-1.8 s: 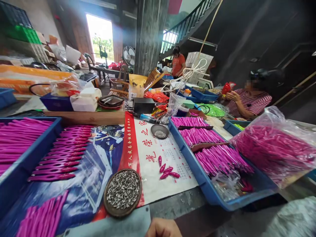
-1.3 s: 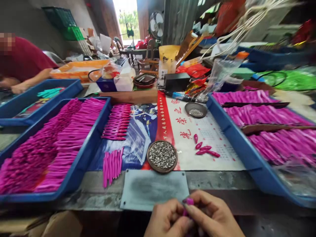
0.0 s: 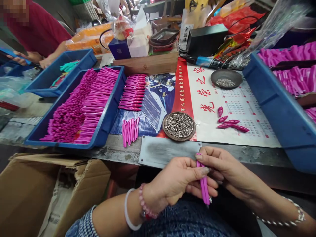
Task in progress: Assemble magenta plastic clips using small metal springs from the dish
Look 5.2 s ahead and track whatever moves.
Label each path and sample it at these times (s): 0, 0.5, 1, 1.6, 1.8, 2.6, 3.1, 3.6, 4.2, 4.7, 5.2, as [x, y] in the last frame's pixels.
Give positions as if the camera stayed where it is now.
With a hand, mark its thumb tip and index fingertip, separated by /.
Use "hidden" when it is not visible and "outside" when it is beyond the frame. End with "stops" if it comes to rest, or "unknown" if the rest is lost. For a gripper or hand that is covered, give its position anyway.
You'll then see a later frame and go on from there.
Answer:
magenta plastic clip legs: [203, 181] [200, 180] [201, 180] [207, 143] [206, 143] [212, 170] [206, 177] [199, 180] [197, 186] [199, 185] [203, 187]
glossy magenta clip head: [241, 128] [241, 128] [241, 128] [241, 128] [241, 128] [241, 128] [241, 128] [241, 130] [211, 169] [207, 167] [208, 167]
left hand: [213, 169]/[213, 177] [213, 175]/[210, 183] [214, 173]/[210, 172] [215, 153]/[215, 153] [215, 152]/[213, 152] [198, 146]/[223, 162] [203, 159]/[220, 179] [198, 164]/[207, 182] [199, 167]/[207, 183] [200, 169]/[208, 184] [201, 171]/[208, 188]
right hand: [194, 155]/[204, 164] [197, 164]/[201, 173] [192, 155]/[200, 164] [204, 145]/[207, 150] [204, 144]/[208, 150] [205, 144]/[209, 154] [231, 134]/[227, 134] [239, 133]/[237, 128] [209, 153]/[214, 163] [206, 153]/[209, 163] [213, 157]/[204, 158]

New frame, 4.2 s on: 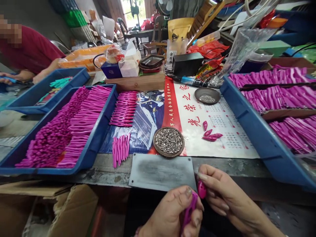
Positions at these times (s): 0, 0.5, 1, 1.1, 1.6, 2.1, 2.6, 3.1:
magenta plastic clip legs: [190, 211] [192, 209] [196, 211] [194, 209] [191, 209] [189, 207] [185, 212] [178, 199]
glossy magenta clip head: [201, 190] [198, 188] [199, 187] [197, 186] [195, 187] [192, 185] [189, 195] [179, 184]
left hand: [190, 188]/[199, 205] [191, 189]/[201, 206] [193, 192]/[201, 211] [192, 193]/[200, 211] [188, 191]/[196, 208] [188, 189]/[197, 206] [185, 187]/[195, 204] [176, 179]/[186, 190]
right hand: [197, 173]/[204, 181] [195, 173]/[200, 182] [202, 176]/[195, 177] [201, 175]/[194, 176] [198, 177]/[194, 180] [189, 170]/[200, 181] [180, 180]/[192, 190] [173, 166]/[184, 177]

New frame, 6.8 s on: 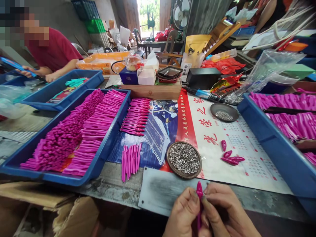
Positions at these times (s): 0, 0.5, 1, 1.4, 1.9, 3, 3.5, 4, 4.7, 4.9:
magenta plastic clip legs: [199, 217] [201, 222] [210, 224] [197, 184] [189, 193] [193, 201] [185, 196] [188, 198] [198, 222] [199, 218]
glossy magenta clip head: [199, 190] [202, 196] [211, 207] [196, 155] [192, 170] [193, 176] [185, 176] [189, 176] [201, 194] [201, 193]
left hand: [196, 194]/[202, 208] [201, 200]/[204, 212] [209, 212]/[212, 219] [196, 154]/[199, 160] [189, 168]/[199, 177] [187, 181]/[202, 189] [181, 180]/[193, 185] [186, 177]/[194, 196] [195, 199]/[203, 203] [193, 195]/[206, 207]

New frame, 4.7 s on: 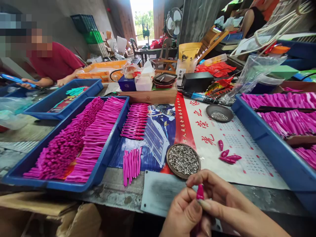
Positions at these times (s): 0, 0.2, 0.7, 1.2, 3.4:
magenta plastic clip legs: [198, 221] [200, 216] [187, 212] [188, 208] [131, 121]
glossy magenta clip head: [200, 193] [201, 192] [188, 189] [187, 185] [141, 120]
left hand: [195, 198]/[203, 202] [193, 195]/[206, 206] [182, 191]/[195, 199] [183, 184]/[195, 215] unknown
right hand: [199, 197]/[193, 193] [194, 171]/[193, 181] [186, 155]/[185, 159] [194, 183]/[198, 196] [138, 123]/[141, 121]

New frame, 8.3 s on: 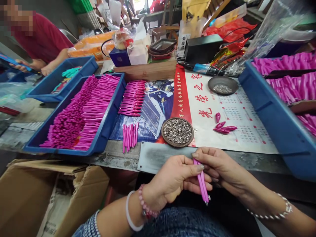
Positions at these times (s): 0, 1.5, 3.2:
magenta plastic clip legs: [202, 181] [210, 174] hidden
left hand: [207, 166]/[205, 172] [213, 157]/[206, 162] unknown
right hand: [193, 152]/[200, 164] [201, 146]/[208, 157] [210, 111]/[213, 109]

